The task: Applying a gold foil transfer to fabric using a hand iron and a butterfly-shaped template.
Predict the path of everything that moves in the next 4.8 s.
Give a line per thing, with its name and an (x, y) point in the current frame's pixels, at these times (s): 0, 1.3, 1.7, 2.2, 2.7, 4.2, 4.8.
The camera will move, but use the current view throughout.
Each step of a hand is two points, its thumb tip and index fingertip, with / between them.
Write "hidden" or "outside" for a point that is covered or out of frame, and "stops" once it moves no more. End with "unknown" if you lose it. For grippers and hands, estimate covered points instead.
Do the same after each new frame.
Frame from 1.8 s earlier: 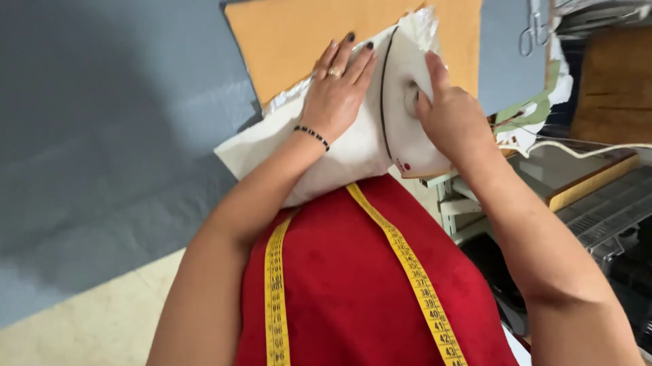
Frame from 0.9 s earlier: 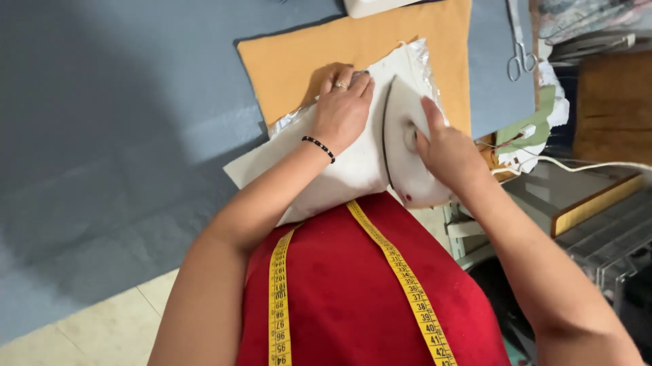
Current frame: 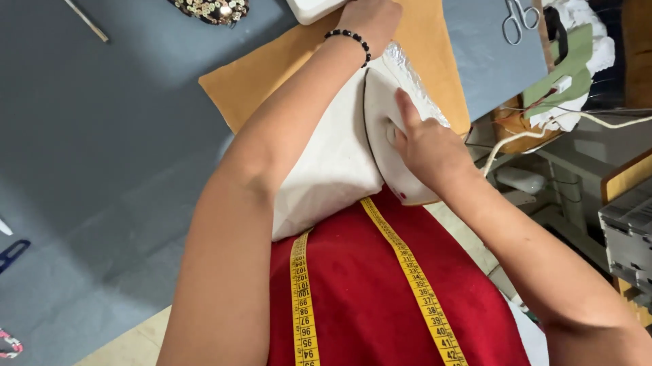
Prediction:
white hand iron: (399, 140) (401, 136) (495, 148) (492, 147) (489, 145) (414, 132) (416, 133)
white pressing cloth: (326, 158) (321, 145) (333, 148) (347, 151) (344, 150) (330, 163) (330, 163)
gold and silver foil sheet: (407, 71) (399, 66) (411, 71) (408, 63) (403, 64) (389, 52) (389, 52)
left hand: (369, 30)/(380, 39) (361, 34)/(381, 32) (356, 49)/(370, 55) (368, 62)/(371, 72) (365, 60)/(362, 80) (363, 95)/(369, 55) (362, 94)/(369, 56)
right hand: (385, 127)/(401, 92) (391, 126)/(393, 94) (510, 175)/(519, 126) (506, 173)/(514, 134) (503, 171)/(509, 132) (418, 133)/(420, 92) (423, 137)/(425, 95)

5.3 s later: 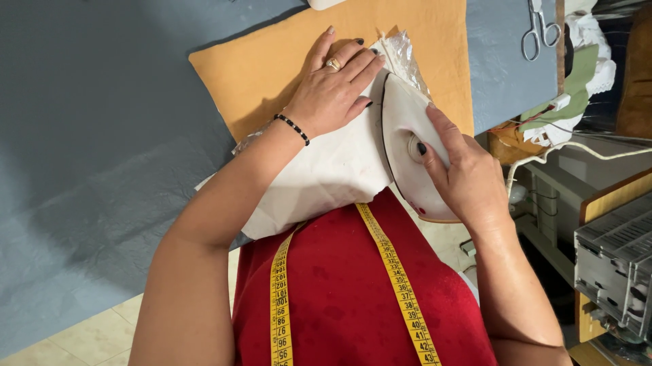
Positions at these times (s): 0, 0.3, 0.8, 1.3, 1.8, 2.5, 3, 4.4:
white hand iron: (420, 148) (420, 149) (421, 149) (419, 148) (405, 133) (402, 138) (398, 129) (395, 131)
left hand: (369, 97)/(381, 57) (368, 97)/(380, 56) (368, 97)/(380, 57) (367, 97)/(379, 59) (359, 114)/(379, 49) (359, 115)/(376, 45) (354, 118)/(365, 57) (246, 135)/(267, 101)
right hand: (426, 151)/(435, 109) (426, 151)/(435, 109) (424, 152)/(435, 109) (425, 152)/(433, 110) (409, 133)/(417, 88) (404, 133)/(415, 91) (404, 122)/(413, 78) (397, 110)/(411, 85)

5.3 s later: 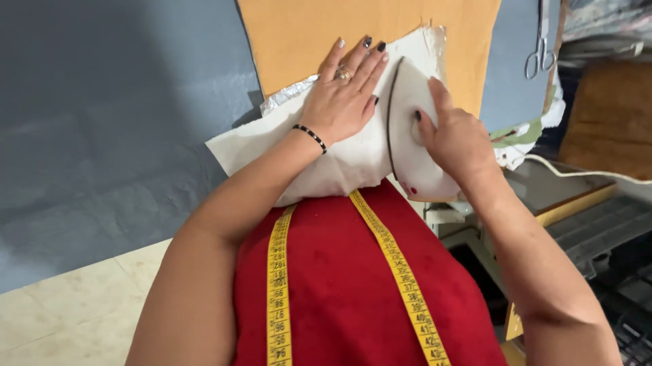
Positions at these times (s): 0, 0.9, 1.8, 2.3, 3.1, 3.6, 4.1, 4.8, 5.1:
white hand iron: (420, 130) (424, 123) (418, 118) (423, 125) (423, 118) (420, 116) (418, 129) (409, 117) (421, 105)
white pressing cloth: (331, 142) (331, 142) (331, 142) (331, 142) (331, 142) (331, 142) (327, 127) (326, 142) (342, 140)
gold and silver foil sheet: (437, 46) (437, 46) (437, 46) (437, 46) (437, 46) (437, 46) (439, 56) (412, 54) (417, 42)
left hand: (378, 97)/(386, 57) (379, 98)/(386, 56) (376, 97)/(386, 56) (375, 95)/(386, 55) (375, 95)/(386, 54) (374, 97)/(384, 57) (415, 26)/(432, 36) (386, 47)/(379, 59) (366, 27)/(380, 43)
right hand: (423, 116)/(435, 82) (430, 103)/(444, 71) (420, 97)/(436, 65) (429, 108)/(445, 75) (430, 96)/(447, 65) (427, 94)/(442, 61) (417, 112)/(433, 80) (398, 108)/(409, 68) (401, 100)/(417, 52)

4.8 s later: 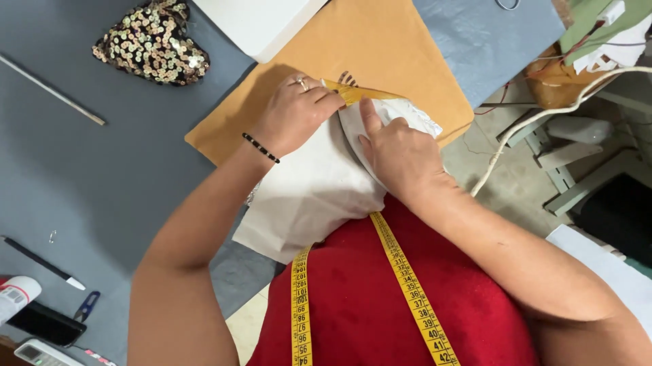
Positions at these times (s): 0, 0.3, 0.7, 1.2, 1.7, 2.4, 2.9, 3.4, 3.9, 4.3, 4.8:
white hand iron: (379, 145) (386, 133) (384, 132) (385, 142) (393, 146) (396, 150) (375, 134) (380, 140) (397, 154) (395, 150) (405, 172)
white pressing cloth: (318, 178) (326, 175) (325, 173) (325, 158) (327, 157) (325, 158) (300, 168) (308, 167) (316, 170) (317, 166) (314, 190)
gold and silver foil sheet: (359, 95) (357, 85) (359, 83) (398, 85) (398, 73) (397, 74) (352, 52) (361, 49) (386, 72) (395, 71) (361, 116)
left hand: (337, 93)/(334, 104) (316, 82)/(328, 92) (326, 71)/(318, 86) (362, 53)/(376, 54) (371, 45)/(382, 46) (370, 50)/(376, 46) (303, 65)/(310, 57) (304, 107)/(293, 109) (319, 104)/(319, 100) (327, 101)/(320, 99) (353, 151)/(355, 149)
right hand: (365, 140)/(369, 103) (367, 132)/(369, 89) (367, 135)/(367, 92) (376, 130)/(394, 97) (382, 132)/(401, 100) (390, 133)/(405, 103) (363, 116)/(375, 77) (369, 124)/(377, 83) (387, 142)/(396, 106) (388, 143)/(393, 105) (399, 158)/(405, 122)

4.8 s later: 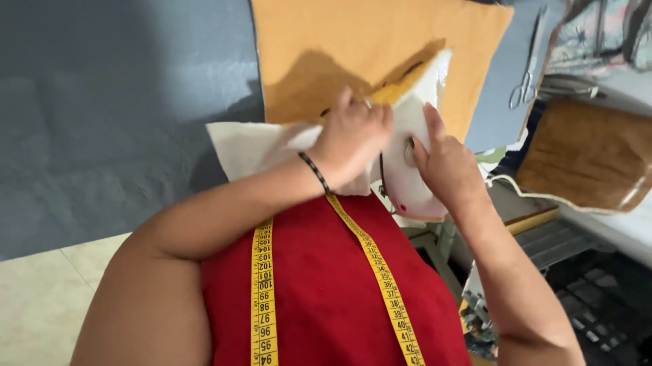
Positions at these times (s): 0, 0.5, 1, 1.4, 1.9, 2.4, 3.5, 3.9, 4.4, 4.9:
white hand iron: (412, 158) (410, 141) (410, 145) (411, 136) (416, 128) (398, 138) (419, 118) (419, 127) (418, 129) (421, 115)
white pressing cloth: (326, 147) (321, 143) (322, 139) (325, 129) (320, 127) (314, 124) (353, 111) (343, 101) (334, 109) (328, 107)
gold and silver foil sheet: (402, 84) (434, 61) (441, 56) (443, 52) hidden hidden (449, 39) stops
left hand: (378, 118)/(382, 117) (355, 89)/(375, 85) (371, 53)/(377, 56) (390, 37)/(400, 43) unknown
right hand: (414, 142)/(429, 109) (415, 129)/(430, 94) (416, 134)/(435, 98) (420, 123)/(440, 89) (426, 112)/(448, 79) (395, 123)/(414, 84) (424, 99)/(443, 74) (424, 106)/(444, 83) (423, 112)/(441, 80) (424, 103)/(439, 67)

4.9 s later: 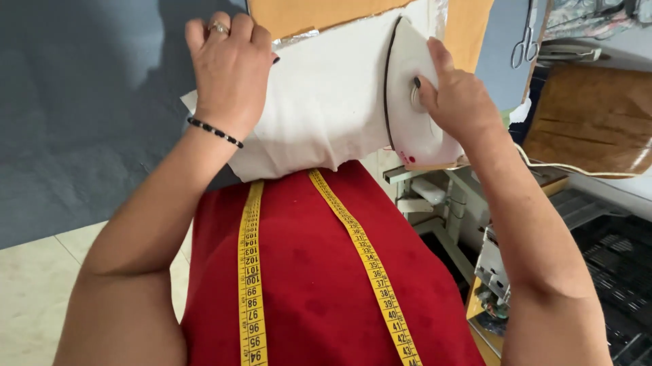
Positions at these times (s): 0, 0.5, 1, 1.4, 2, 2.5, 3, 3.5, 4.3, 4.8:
white hand iron: (418, 97) (412, 115) (427, 108) (411, 107) (414, 95) (420, 97) (409, 99) (402, 100) stops
gold and silver foil sheet: (440, 15) (440, 15) (440, 15) (440, 15) (440, 15) (443, 18) (435, 21) (444, 26) (439, 20) (443, 45)
left hand: (273, 55)/(252, 51) (361, 78)/(376, 52) (378, 74)/(384, 32) (368, 58)/(385, 33) (447, 114)/(442, 36) (435, 97)/(418, 51) (437, 98)/(419, 52) (431, 97)/(423, 53) stops
right hand: (419, 83)/(432, 45) (410, 96)/(426, 56) (429, 90)/(446, 54) (420, 85)/(435, 54) (470, 33)/(467, 69) (446, 11)/(442, 8) outside/(437, 5) (452, 2)/(443, 7) (450, 0)/(439, 2) (438, 36)/(435, 30)

